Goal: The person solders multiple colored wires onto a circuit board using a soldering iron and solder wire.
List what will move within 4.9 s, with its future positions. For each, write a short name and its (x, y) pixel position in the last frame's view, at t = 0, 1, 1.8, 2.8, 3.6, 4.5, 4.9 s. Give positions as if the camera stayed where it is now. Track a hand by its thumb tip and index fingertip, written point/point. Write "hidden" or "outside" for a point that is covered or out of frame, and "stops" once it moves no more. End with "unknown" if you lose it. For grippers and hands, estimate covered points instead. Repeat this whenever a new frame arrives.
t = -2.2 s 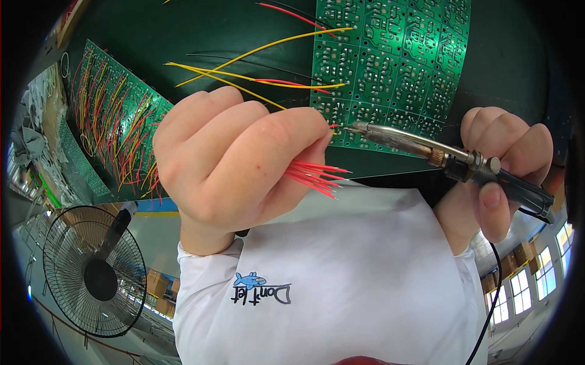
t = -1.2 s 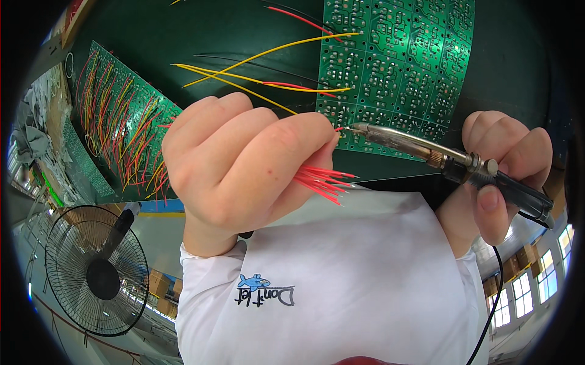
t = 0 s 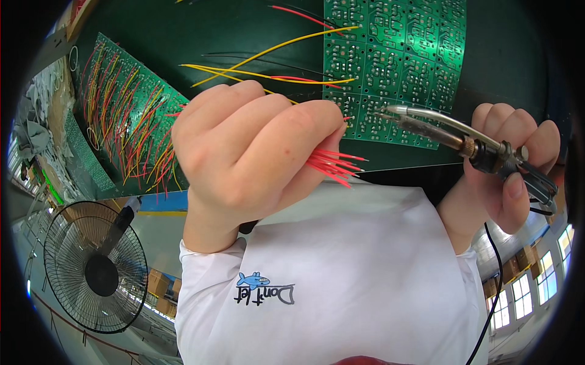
soldering iron with solder feed tube: (477, 151) (513, 116) (496, 71) hidden (492, 93) (503, 84) (527, 111)
bundle of red wires: (329, 163) (365, 104) (337, 84) (290, 86) (218, 357) outside outside
left hand: (311, 115)/(311, 119) (310, 88)/(311, 93) (313, 94)/(298, 86) (281, 95)/(287, 85) (262, 356)/outside outside outside
right hand: (507, 199)/(521, 168) (549, 163)/(550, 147) (501, 71)/(513, 83) unknown

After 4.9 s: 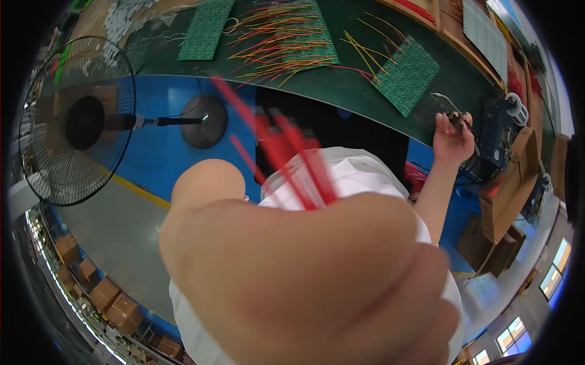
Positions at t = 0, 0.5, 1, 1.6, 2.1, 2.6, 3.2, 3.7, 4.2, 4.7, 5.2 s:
soldering iron with solder feed tube: (455, 119) (448, 118) (446, 121) (446, 131) (445, 117) (439, 114) (432, 112) stops
bundle of red wires: (292, 164) (164, 84) outside (368, 75) (386, 76) (388, 86) (387, 89) stops
right hand: (463, 130)/(463, 128) (462, 132)/(461, 128) (458, 129)/(457, 129) (461, 137)/(459, 136) (459, 118)/(463, 116) (452, 113)/(458, 112) (445, 114)/(453, 112) stops

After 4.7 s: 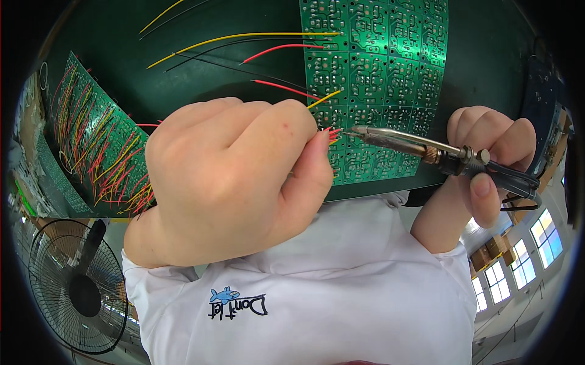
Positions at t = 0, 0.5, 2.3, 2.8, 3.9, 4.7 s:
soldering iron with solder feed tube: (448, 159) (449, 161) (449, 161) (456, 158) (471, 104) (460, 111)
bundle of red wires: (333, 135) (331, 135) (332, 137) (333, 137) (331, 102) (324, 93)
left hand: (288, 132)/(287, 145) (287, 134)/(288, 144) (287, 135)/(286, 147) (295, 131)/(293, 139) (296, 97)/(284, 114) (283, 92)/(277, 105)
right hand: (471, 189)/(499, 161) (471, 188)/(500, 161) (471, 189)/(501, 163) (480, 185)/(503, 159) (509, 126)/(516, 103) (498, 134)/(514, 110)

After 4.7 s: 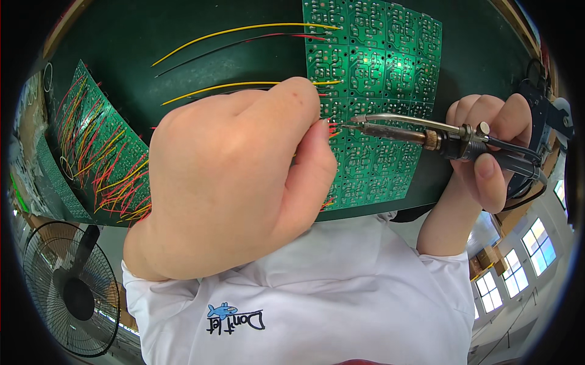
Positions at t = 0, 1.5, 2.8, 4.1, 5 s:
soldering iron with solder feed tube: (448, 143) (462, 141) (473, 117) (470, 119) (454, 118)
bundle of red wires: (332, 129) (333, 131) (278, 51) (336, 71) (338, 82)
left hand: (296, 125)/(291, 137) (293, 126)/(289, 137) (267, 50)/(244, 57) (322, 54)/(291, 61) (315, 68)/(298, 78)
right hand: (480, 165)/(498, 141) (494, 166)/(505, 138) (507, 142)/(511, 125) (506, 138)/(508, 128) (490, 143)/(499, 128)

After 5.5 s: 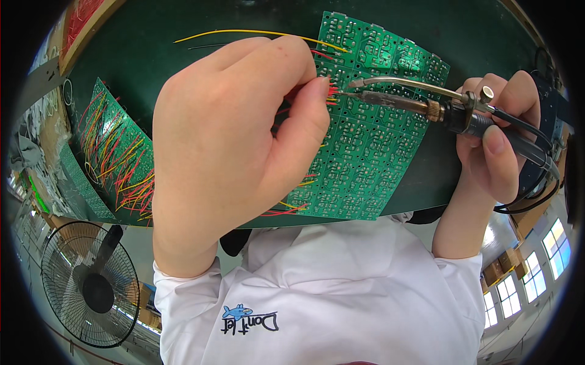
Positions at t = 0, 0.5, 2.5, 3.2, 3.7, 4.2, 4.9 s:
soldering iron with solder feed tube: (452, 115) (468, 111) (464, 86) (460, 83) (474, 84) (485, 73) (508, 85)
bundle of red wires: (331, 93) (332, 88) (302, 29) (304, 30) (308, 27) (275, 8) outside
left hand: (304, 82)/(289, 93) (306, 79)/(290, 87) (336, 24)/(307, 41) (338, 30)/(306, 46) (347, 29)/(314, 42) outside outside
right hand: (488, 135)/(501, 121) (504, 131)/(509, 115) (500, 112)/(509, 91) (501, 109)/(506, 98) (512, 108)/(514, 93) (521, 100)/(520, 92) (533, 112)/(533, 104)

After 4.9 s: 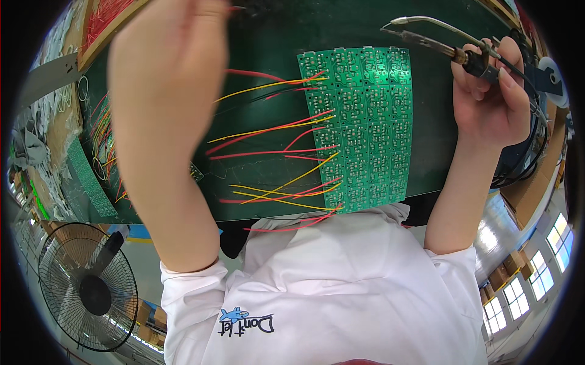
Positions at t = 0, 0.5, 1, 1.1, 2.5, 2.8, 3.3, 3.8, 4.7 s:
soldering iron with solder feed tube: (473, 62) (468, 88) (466, 85) (465, 87) (445, 85) (443, 85) (449, 87) stops
bundle of red wires: (231, 8) (350, 41) (345, 55) (343, 69) (341, 69) (339, 69) (341, 70) (343, 71) (346, 76)
left hand: outside/(201, 5) (371, 42)/(333, 58) (322, 44)/(308, 61) (322, 53)/(310, 65) (331, 57)/(322, 61) (329, 56)/(320, 60) (330, 58)/(322, 62) (321, 59)/(311, 66) (316, 67)/(306, 70)
right hand: (501, 79)/(502, 74) (503, 99)/(504, 90) (497, 95)/(500, 85) (495, 96)/(498, 85) (477, 96)/(486, 86) (474, 94)/(484, 86) (484, 97)/(489, 85) (476, 99)/(486, 89) (483, 101)/(489, 89)

